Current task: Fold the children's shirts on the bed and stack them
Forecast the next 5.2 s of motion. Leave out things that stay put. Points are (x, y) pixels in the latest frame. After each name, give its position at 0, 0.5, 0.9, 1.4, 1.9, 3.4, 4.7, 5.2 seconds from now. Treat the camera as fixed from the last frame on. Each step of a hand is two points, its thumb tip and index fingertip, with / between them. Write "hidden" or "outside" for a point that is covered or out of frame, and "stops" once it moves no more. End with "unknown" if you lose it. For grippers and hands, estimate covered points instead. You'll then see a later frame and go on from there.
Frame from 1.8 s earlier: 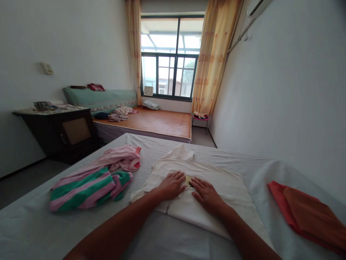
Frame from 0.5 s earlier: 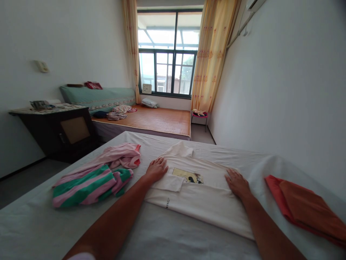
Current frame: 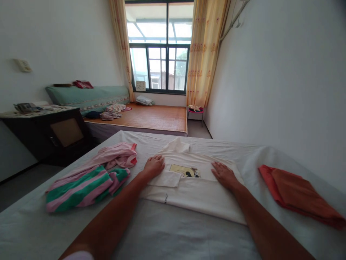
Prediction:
white printed T-shirt: (190, 183) (196, 179) (198, 179) (197, 189) (198, 188) (201, 187) (199, 190) (185, 188)
left hand: (164, 163)/(165, 160) (169, 148)/(169, 145) (176, 143)/(175, 143) (156, 188)/(162, 182) (166, 168)/(164, 164) (168, 177)/(173, 170) (168, 186)/(173, 182) (167, 187)/(173, 182)
right hand: (213, 170)/(212, 164) (228, 163)/(227, 159) (228, 158)/(227, 158) (245, 196)/(240, 196) (241, 194)/(239, 193) (178, 188)/(177, 176) (242, 197)/(249, 200) (220, 177)/(218, 176)

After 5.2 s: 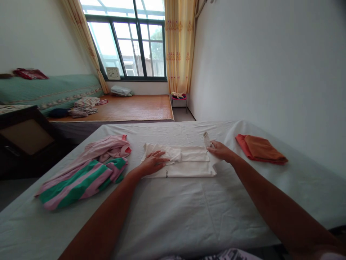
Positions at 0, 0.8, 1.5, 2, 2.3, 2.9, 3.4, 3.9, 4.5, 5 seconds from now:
white printed T-shirt: (181, 161) (179, 160) (157, 161) (155, 159) (160, 161) (164, 155) (237, 137) (264, 148) stops
pink T-shirt with red collar: (104, 149) (104, 149) (104, 149) (104, 149) (104, 149) (104, 149) (104, 149) (104, 149) (102, 151) (143, 150)
left hand: (165, 165)/(170, 160) (165, 165)/(169, 161) (154, 150)/(151, 143) (152, 153)/(156, 148) (155, 155)/(156, 149) (150, 148)/(152, 145) (154, 153)/(155, 151) (154, 155)/(155, 151) (130, 152)/(131, 150) (172, 158)/(176, 145)
right hand: (207, 148)/(206, 147) (201, 156)/(203, 154) (161, 150)/(161, 142) (160, 167)/(156, 157) (167, 158)/(166, 150) (171, 148)/(172, 145) (240, 135)/(238, 130) (247, 143)/(247, 138) (191, 154)/(186, 151) (178, 160)/(176, 145)

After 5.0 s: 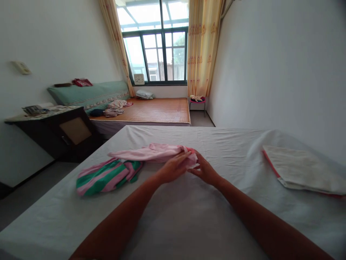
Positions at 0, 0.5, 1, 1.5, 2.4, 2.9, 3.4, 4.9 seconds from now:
pink T-shirt with red collar: (157, 153) (196, 155) (195, 158) (198, 164) (195, 111) (194, 168) (193, 169) (195, 160)
left hand: (185, 166)/(190, 153) (168, 155)/(169, 151) (171, 155)/(174, 152) (175, 176)/(175, 177) (158, 106)/(159, 106) (158, 180)/(162, 180) (156, 180)/(158, 181) (165, 162)/(167, 159)
right hand: (191, 169)/(190, 153) (229, 149)/(230, 138) (215, 169)/(212, 170) (214, 154)/(215, 152) (247, 92)/(246, 92) (239, 182)/(234, 181) (229, 195)/(225, 197) (232, 173)/(223, 173)

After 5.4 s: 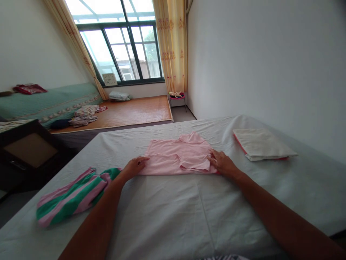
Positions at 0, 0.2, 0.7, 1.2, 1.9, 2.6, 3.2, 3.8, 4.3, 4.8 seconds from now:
pink T-shirt with red collar: (178, 155) (178, 156) (180, 156) (180, 158) (180, 158) (178, 163) stops
left hand: (146, 164)/(150, 159) (145, 164)/(149, 159) (144, 165)/(149, 162) (154, 146)/(156, 141) (148, 146)/(151, 145) (145, 159)/(146, 159) (154, 160)/(157, 157) (146, 157)/(147, 151) (145, 157)/(144, 151) (147, 158)/(149, 153)
right hand: (208, 159)/(207, 152) (210, 159)/(207, 153) (212, 161)/(209, 159) (195, 134)/(195, 129) (198, 143)/(197, 141) (200, 153)/(199, 151) (188, 170)/(183, 158) (187, 172)/(181, 162) unknown

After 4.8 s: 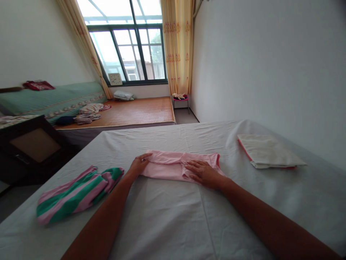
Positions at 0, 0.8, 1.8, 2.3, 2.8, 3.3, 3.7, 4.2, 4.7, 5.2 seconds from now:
pink T-shirt with red collar: (178, 166) (189, 166) (190, 166) (191, 166) (192, 166) (191, 166) (191, 166) (206, 162) stops
left hand: (149, 159)/(151, 154) (174, 153)/(178, 148) (180, 169)/(182, 159) (179, 169)/(182, 160) (178, 169)/(182, 161) (178, 168)/(182, 162) (178, 168)/(183, 162) (175, 165)/(179, 159) (176, 168)/(182, 161) (178, 171)/(185, 166)
right hand: (190, 176)/(184, 166) (212, 155)/(205, 152) (197, 164)/(196, 156) (201, 158)/(203, 147) (199, 159)/(201, 149) (199, 160)/(196, 159) (197, 162)/(194, 159) (212, 155)/(210, 156) (212, 154)/(211, 156) (212, 154)/(210, 152)

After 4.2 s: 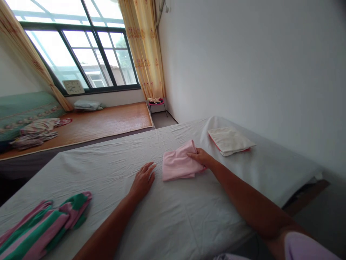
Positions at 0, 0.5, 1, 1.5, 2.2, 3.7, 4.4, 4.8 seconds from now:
pink T-shirt with red collar: (181, 162) (180, 164) (181, 165) (200, 154) (224, 141) (230, 116) (223, 138) (223, 138)
green and pink striped shirt: (43, 230) (43, 230) (43, 230) (43, 230) (43, 230) (43, 230) outside outside
left hand: (153, 173)/(157, 166) (154, 175)/(160, 167) (157, 178)/(163, 171) (157, 178)/(163, 172) (140, 183)/(145, 177) (127, 176)/(131, 168) (78, 212)/(81, 203) (110, 178)/(112, 179)

